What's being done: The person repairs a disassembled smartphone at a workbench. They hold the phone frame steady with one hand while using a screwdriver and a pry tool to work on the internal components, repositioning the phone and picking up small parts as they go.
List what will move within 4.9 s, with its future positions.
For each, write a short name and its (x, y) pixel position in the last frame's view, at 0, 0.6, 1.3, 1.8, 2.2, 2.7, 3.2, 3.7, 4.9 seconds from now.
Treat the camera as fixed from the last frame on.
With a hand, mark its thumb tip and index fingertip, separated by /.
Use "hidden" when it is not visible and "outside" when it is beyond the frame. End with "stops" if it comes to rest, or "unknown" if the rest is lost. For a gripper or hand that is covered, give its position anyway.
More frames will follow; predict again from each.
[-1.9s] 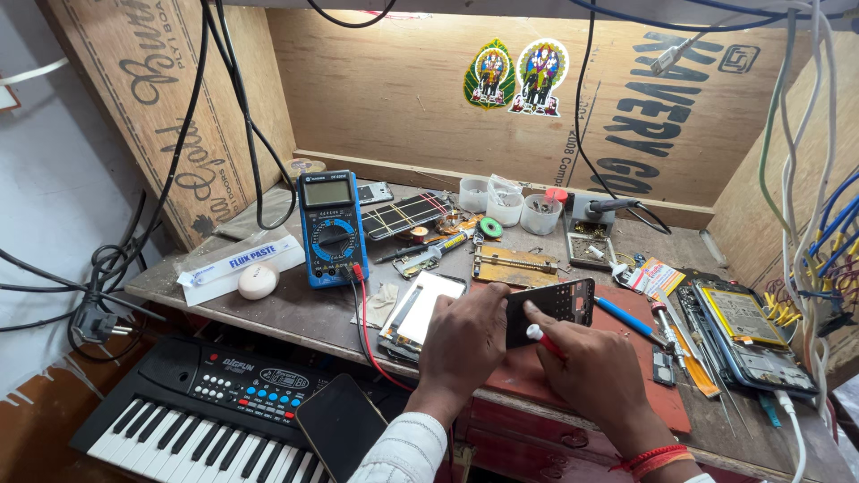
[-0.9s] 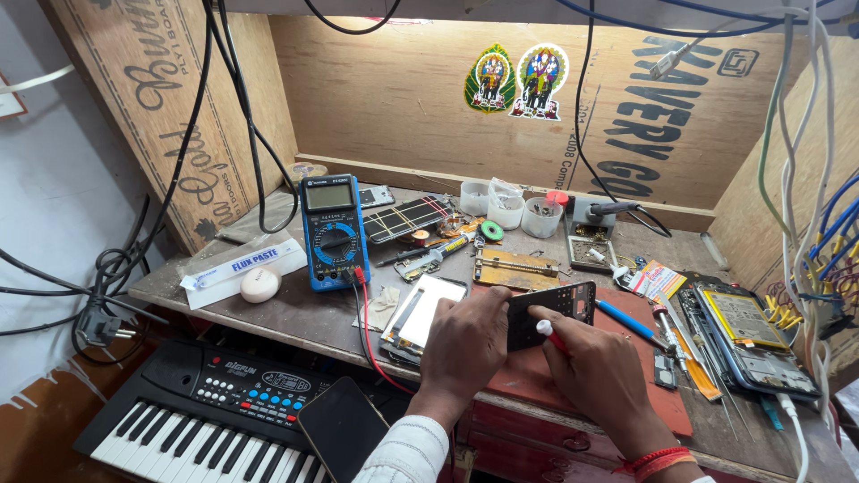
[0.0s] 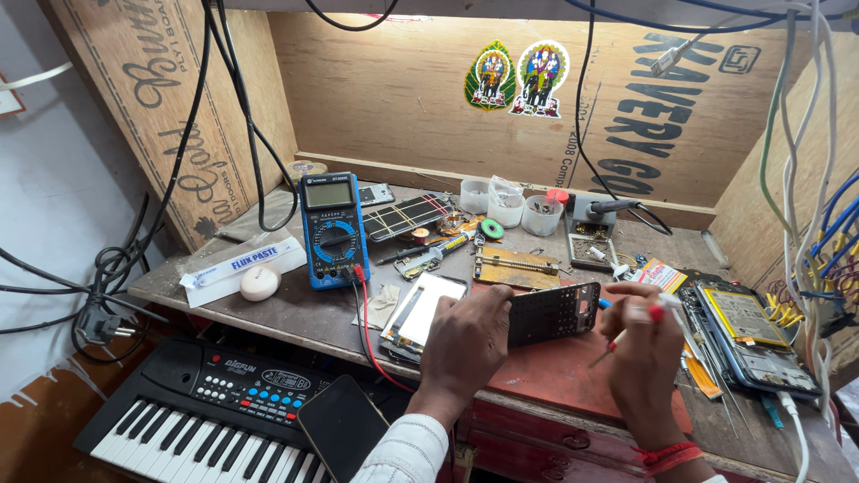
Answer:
smartphone frame: (544, 317) (545, 311) (551, 348) (550, 347) (549, 347) (550, 348) (547, 347) (542, 348) (538, 347)
red screwdriver with white cap: (631, 330) (672, 317) (673, 317) (594, 328) (591, 330) (607, 322) (601, 324) (594, 330) (583, 327)
left hand: (507, 305)/(509, 294) (508, 305)/(511, 291) (513, 341)/(515, 291) (514, 334)/(510, 302) (514, 334)/(511, 303) (507, 326)/(508, 298) stops
right hand: (637, 292)/(610, 291) (653, 288)/(649, 273) (659, 291)/(643, 282) (573, 312)/(562, 348) (567, 315)/(559, 352) (581, 308)/(567, 311) (579, 301)/(583, 317) (568, 308)/(579, 320) (563, 310)/(582, 322)

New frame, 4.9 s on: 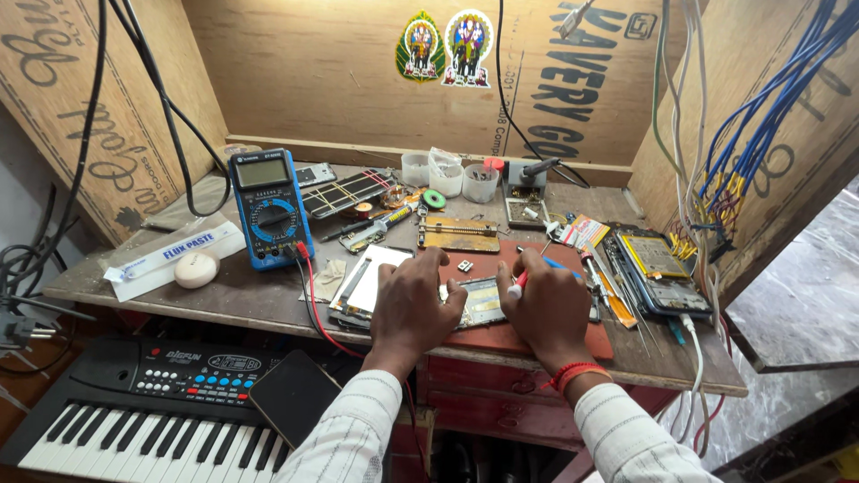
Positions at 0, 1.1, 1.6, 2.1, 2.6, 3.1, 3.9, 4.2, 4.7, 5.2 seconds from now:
red screwdriver with white cap: (521, 280) (530, 262) (518, 258) (516, 270) stops
left hand: (453, 285)/(443, 264) (433, 265)/(434, 250) (433, 270)/(435, 252) (438, 272)/(442, 258) stops
right hand: (502, 266)/(520, 276) (514, 268)/(516, 260) (517, 248)/(513, 267) (512, 262)/(509, 272) (506, 265)/(503, 275) (516, 259)/(513, 268) (510, 263)/(508, 274) stops

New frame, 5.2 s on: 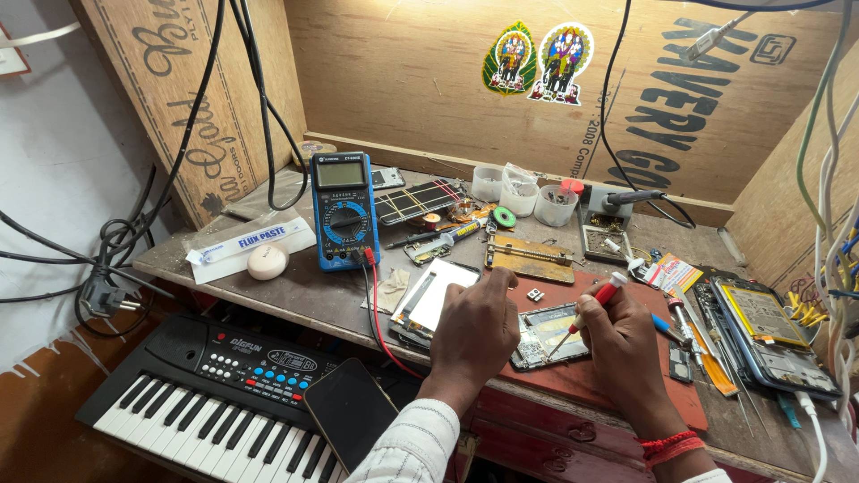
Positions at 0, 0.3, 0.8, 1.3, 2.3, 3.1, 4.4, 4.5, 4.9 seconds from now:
red screwdriver with white cap: (592, 309) (592, 308) (591, 308) (594, 306) (581, 310) (575, 313) stops
left hand: (506, 298)/(511, 286) (507, 298)/(511, 285) (508, 299)/(511, 286) (507, 299)/(511, 285) (507, 298)/(512, 285) (507, 299)/(510, 286) (502, 297)/(502, 269) stops
right hand: (584, 298)/(580, 309) (584, 298)/(580, 308) (583, 298)/(579, 308) (586, 294)/(582, 305) (574, 305)/(568, 312) (569, 307)/(564, 311) (560, 320)/(555, 321) (559, 318)/(554, 321) (565, 315)/(561, 319)

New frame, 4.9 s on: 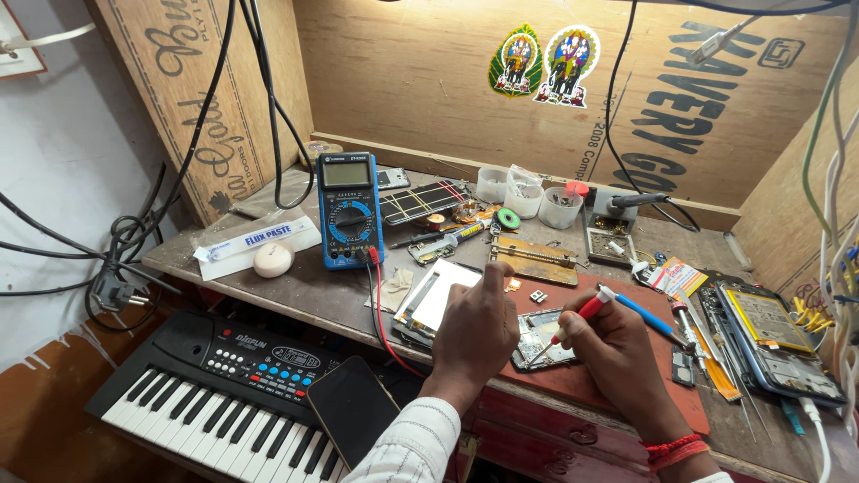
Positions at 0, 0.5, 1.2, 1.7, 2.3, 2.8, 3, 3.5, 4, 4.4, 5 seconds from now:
red screwdriver with white cap: (577, 319) (579, 319) (598, 316) (622, 296) (566, 317) stops
left hand: (507, 298)/(507, 272) (508, 297)/(507, 272) (498, 290)/(499, 266) (489, 279)/(485, 259) stops
right hand: (568, 317)/(564, 321) (567, 319)/(564, 322) (590, 305)/(587, 315) (611, 287)/(603, 293) (559, 319)/(551, 316) (562, 318)/(553, 314) (562, 317)/(552, 313) (556, 319)/(548, 317) (558, 318)/(548, 316) (557, 318)/(547, 316) (562, 315)/(554, 310)

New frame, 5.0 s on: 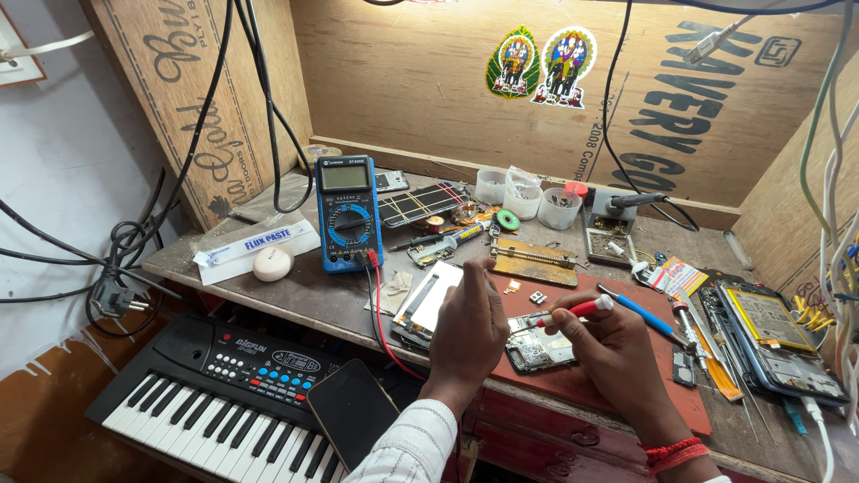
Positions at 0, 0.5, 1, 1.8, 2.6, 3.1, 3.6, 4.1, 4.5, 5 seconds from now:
red screwdriver with white cap: (568, 314) (567, 314) (571, 314) (568, 313) (681, 313) (677, 313) (653, 309) (652, 303) (650, 302) (624, 285)
left hand: (493, 281)/(490, 263) (495, 281)/(490, 263) (494, 282)/(491, 263) (496, 281)/(496, 264) (506, 284)/(505, 271) (507, 286)/(505, 273) (525, 302)/(515, 295) (525, 302)/(514, 305) stops
right hand: (562, 316)/(554, 311) (560, 316)/(551, 312) (564, 314)/(557, 309) (560, 317)/(551, 313) (676, 298)/(669, 307) (670, 291)/(659, 299) (646, 292)/(637, 298) (644, 287)/(634, 290) (645, 285)/(629, 289) (607, 290)/(607, 292)

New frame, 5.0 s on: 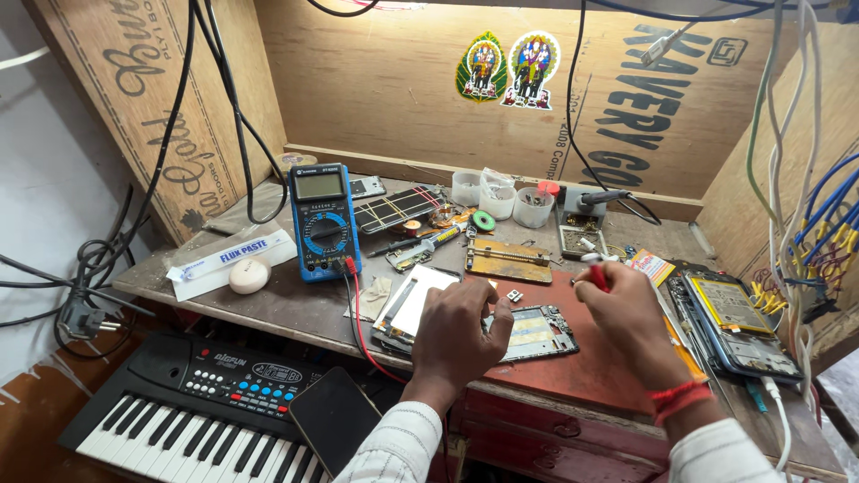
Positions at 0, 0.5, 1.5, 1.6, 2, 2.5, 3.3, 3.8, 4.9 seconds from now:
red screwdriver with white cap: (597, 279) (577, 288) (579, 290) (579, 290) (579, 291) (587, 289) (587, 288) (637, 305) (615, 301)
right hand: (581, 285)/(581, 287) (581, 302)/(576, 311) (574, 306)/(566, 318) (573, 305)/(569, 317) (576, 309)/(562, 315) (570, 300)/(564, 311) (568, 299)/(555, 294) (638, 279)/(620, 309) (604, 291)/(598, 299)

